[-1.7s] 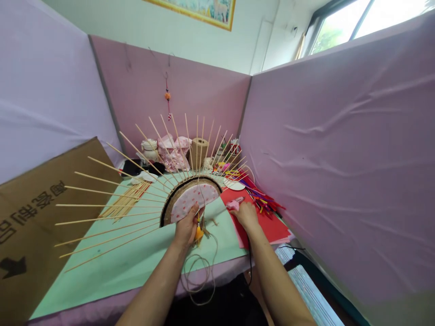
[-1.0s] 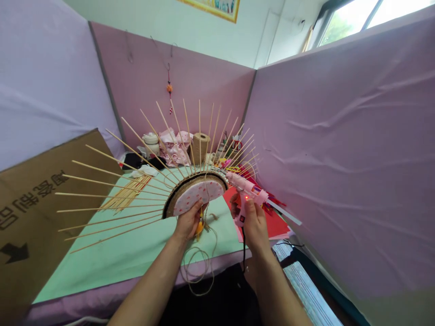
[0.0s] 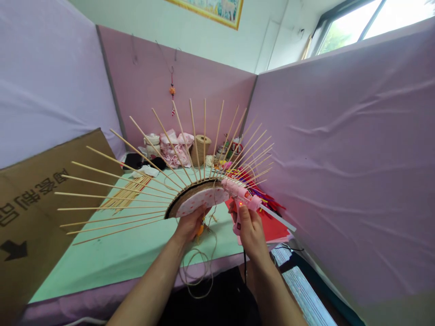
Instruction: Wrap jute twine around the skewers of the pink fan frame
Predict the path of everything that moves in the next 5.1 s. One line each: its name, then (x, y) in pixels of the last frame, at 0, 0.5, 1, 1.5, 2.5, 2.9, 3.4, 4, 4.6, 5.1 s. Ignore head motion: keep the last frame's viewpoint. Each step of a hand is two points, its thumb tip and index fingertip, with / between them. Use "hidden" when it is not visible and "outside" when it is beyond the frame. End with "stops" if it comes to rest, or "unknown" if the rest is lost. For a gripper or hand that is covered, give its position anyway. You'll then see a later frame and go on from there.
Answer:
pink fan frame with bamboo skewers: (198, 197) (197, 198) (198, 197) (198, 197) (198, 198) (198, 199) (198, 198) (187, 192) (183, 192) (182, 193)
pink hot glue gun: (241, 195) (241, 195) (240, 195) (239, 197) (235, 199) (234, 200) (230, 200) (252, 194) hidden hidden
left hand: (220, 203)/(216, 195) (220, 203)/(217, 195) (221, 202)/(217, 196) (221, 202)/(217, 197) (222, 203)/(218, 196) (222, 204)/(218, 194) (222, 202)/(218, 195) (208, 195)/(204, 194) (206, 193)/(202, 191) (206, 194)/(202, 191)
right hand: (257, 201)/(244, 208) (256, 201)/(245, 208) (255, 203)/(246, 211) (254, 204)/(244, 212) (250, 206)/(242, 216) (247, 207)/(239, 215) (244, 209)/(237, 217) (265, 197)/(267, 196) (228, 195)/(232, 190) (218, 189)/(218, 194)

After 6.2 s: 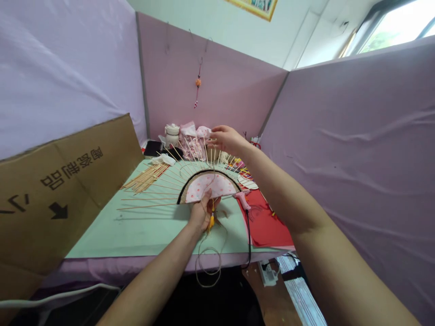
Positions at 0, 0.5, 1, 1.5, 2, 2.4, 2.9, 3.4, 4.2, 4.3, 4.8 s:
right hand: (224, 131)/(223, 128) (135, 112)/(131, 106) (237, 168)/(230, 169) (236, 171)/(226, 169) (238, 166)/(229, 162) (233, 165)/(224, 162) (236, 163)/(225, 159) (231, 166)/(222, 164) (236, 166)/(224, 161) (234, 168)/(223, 165) (242, 163)/(232, 154)

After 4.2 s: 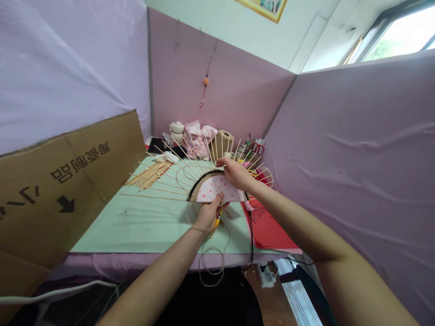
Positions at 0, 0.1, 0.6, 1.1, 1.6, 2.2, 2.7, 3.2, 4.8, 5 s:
right hand: (241, 166)/(230, 161) (240, 168)/(229, 164) (248, 164)/(239, 154) (253, 168)/(244, 159) (254, 166)/(246, 156) (265, 172)/(260, 163) (261, 173)/(257, 163) (253, 172)/(247, 162) (245, 188)/(239, 189) (268, 209)/(259, 205)

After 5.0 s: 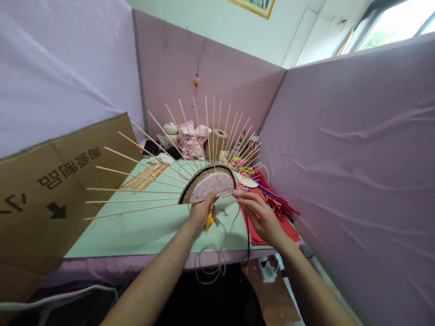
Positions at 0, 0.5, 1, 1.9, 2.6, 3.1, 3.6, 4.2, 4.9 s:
pink fan frame with bamboo skewers: (207, 183) (204, 180) (207, 182) (215, 188) stops
pink hot glue gun: (241, 191) (240, 192) (269, 188) (255, 186) (254, 186) (253, 187) (250, 188) (246, 188) (240, 190)
left hand: (230, 189)/(226, 184) (227, 186)/(220, 181) (230, 189)/(226, 186) (237, 196)/(234, 189) stops
right hand: (261, 205)/(252, 201) (250, 196)/(257, 191) (282, 184)/(273, 189) (268, 192)/(258, 199) (268, 192)/(258, 200) (267, 193)/(258, 201) (265, 193)/(255, 200) (261, 194)/(252, 200) (255, 196)/(249, 202)

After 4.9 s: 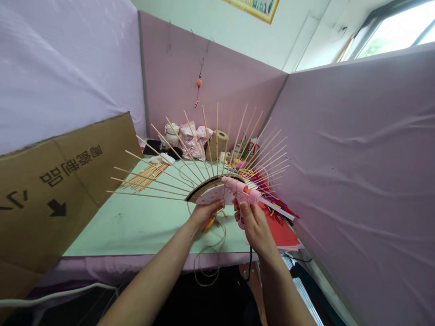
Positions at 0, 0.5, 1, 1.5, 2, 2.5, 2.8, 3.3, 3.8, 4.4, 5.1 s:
pink fan frame with bamboo skewers: (215, 192) (214, 193) (214, 192) (211, 186) (199, 180) (200, 180) (199, 181) (203, 183) (206, 186) stops
pink hot glue gun: (242, 192) (238, 194) (235, 194) (257, 194) (244, 195) (244, 208) stops
length of jute twine: (211, 248) (211, 248) (210, 248) (210, 248) (210, 248) (209, 250) (209, 245) (207, 249) (198, 248) stops
left hand: (239, 199)/(237, 189) (239, 199)/(237, 190) (239, 199)/(237, 191) (233, 193)/(228, 188) (222, 184)/(214, 178) stops
right hand: (256, 198)/(249, 204) (253, 201)/(247, 207) (249, 202)/(243, 205) (267, 201)/(258, 202) (260, 198)/(266, 196) (234, 195)/(235, 188) (234, 195)/(233, 200) (170, 172)/(169, 179) (207, 165)/(203, 168) (223, 165)/(216, 167) (229, 162)/(216, 157)

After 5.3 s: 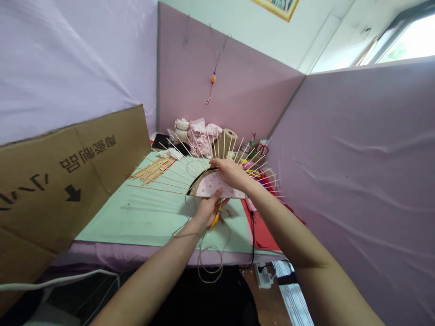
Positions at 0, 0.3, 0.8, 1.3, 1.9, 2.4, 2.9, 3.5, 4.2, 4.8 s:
left hand: (237, 187)/(232, 180) (238, 188)/(232, 180) (238, 188)/(232, 180) (240, 190)/(236, 182) (240, 190)/(237, 184) (241, 189)/(237, 183) (242, 190)/(239, 186) (242, 190)/(239, 185) (243, 191)/(237, 181) (244, 192)/(238, 181)
right hand: (235, 166)/(223, 162) (233, 166)/(223, 164) (232, 168)/(222, 167) (230, 166)/(220, 165) (234, 158)/(228, 148) (237, 167)/(228, 163) (246, 164)/(238, 153) (243, 168)/(232, 159) (232, 177)/(223, 170) (233, 175)/(224, 169)

